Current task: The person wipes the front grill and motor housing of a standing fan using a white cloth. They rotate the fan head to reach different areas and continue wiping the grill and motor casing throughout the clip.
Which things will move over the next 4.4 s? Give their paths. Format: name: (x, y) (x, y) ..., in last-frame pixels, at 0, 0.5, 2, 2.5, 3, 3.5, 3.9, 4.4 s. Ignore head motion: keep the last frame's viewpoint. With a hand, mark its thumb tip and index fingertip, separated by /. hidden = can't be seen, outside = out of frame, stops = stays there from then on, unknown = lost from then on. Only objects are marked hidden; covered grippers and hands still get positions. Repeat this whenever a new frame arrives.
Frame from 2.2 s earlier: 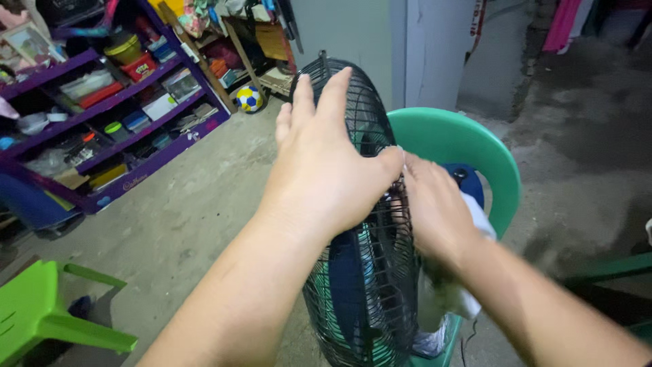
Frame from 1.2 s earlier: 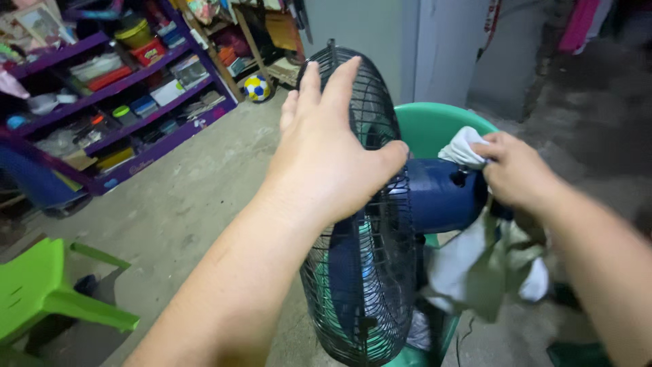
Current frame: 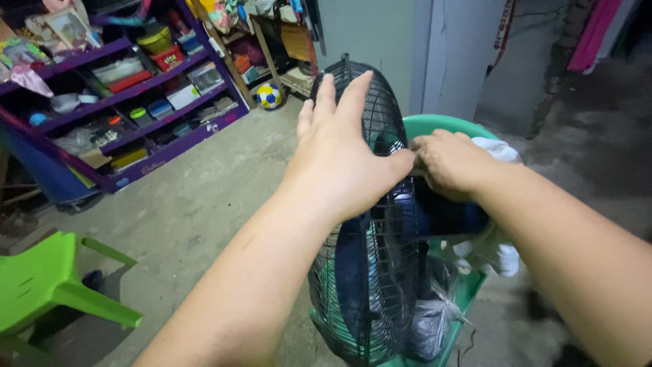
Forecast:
black and blue electric fan: (369, 216) (367, 215) (374, 212) (354, 210) (342, 208) (334, 205) (334, 206) (341, 212)
white cloth with blue print: (494, 204) (500, 173) (459, 256) (456, 276) (444, 289) (421, 310) (415, 342) outside
left hand: (404, 161)/(363, 65) (402, 161)/(357, 72) (411, 149)/(365, 62) (388, 126)/(375, 79) (375, 139)/(367, 84) (360, 128)/(366, 81) (368, 131)/(370, 83) (379, 135)/(382, 84)
right hand: (427, 169)/(416, 161) (420, 192)/(415, 184) (414, 250)/(418, 215) (452, 227)/(439, 208) (454, 260)/(441, 219) (451, 237)/(436, 187) (457, 300)/(451, 263) (406, 287)/(449, 287)

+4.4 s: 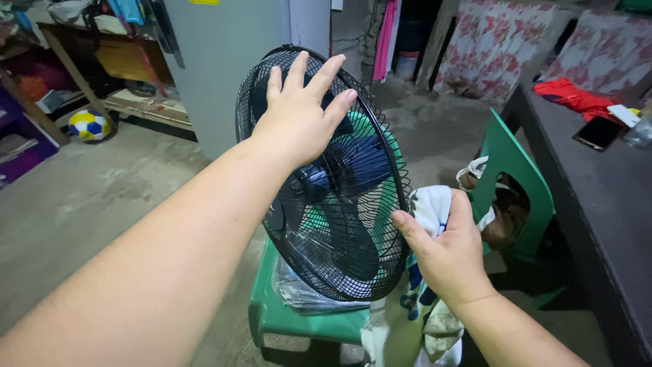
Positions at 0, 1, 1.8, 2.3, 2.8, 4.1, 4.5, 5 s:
black and blue electric fan: (326, 177) (334, 172) (328, 177) (328, 174) (325, 177) (306, 170) (311, 173) (321, 173)
white cloth with blue print: (420, 280) (415, 276) (414, 297) (407, 306) (405, 311) (390, 276) (378, 313) (367, 333)
left hand: (351, 100)/(339, 60) (285, 126)/(255, 121) (256, 130)/(248, 126) (264, 127)/(254, 118) (262, 134)/(252, 124) (366, 156)/(367, 77) (369, 154)/(370, 78) (371, 154)/(373, 75)
right hand: (399, 217)/(426, 206) (384, 227)/(415, 196) (412, 239)/(438, 223) (425, 239)/(454, 227) (428, 239)/(452, 229) (417, 200)/(428, 181) (418, 270)/(453, 256) (403, 308)/(429, 303)

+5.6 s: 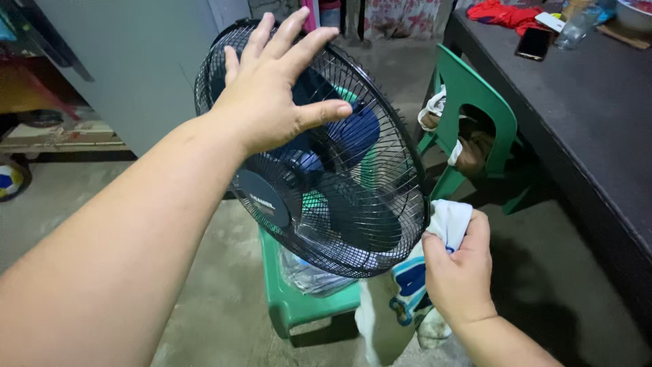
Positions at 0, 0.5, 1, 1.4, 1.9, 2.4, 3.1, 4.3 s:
black and blue electric fan: (314, 158) (321, 159) (322, 159) (314, 152) (332, 146) (342, 153) (331, 157) (331, 157)
white cloth with blue print: (413, 283) (402, 292) (379, 298) (364, 286) (298, 230) (249, 261) (277, 261) (372, 260)
left hand: (345, 122)/(331, 33) (340, 105)/(324, 23) (309, 116)/(295, 34) (298, 124)/(274, 37) (282, 124)/(255, 52) (260, 176)/(238, 112) (255, 246)/(269, 224) (314, 252)/(343, 238)
right hand: (430, 234)/(446, 218) (425, 247)/(444, 232) (423, 249)/(444, 240) (413, 238)/(447, 230) (316, 160)/(334, 133) (272, 229)/(270, 206) (330, 241)/(328, 225) (424, 238)/(396, 224)

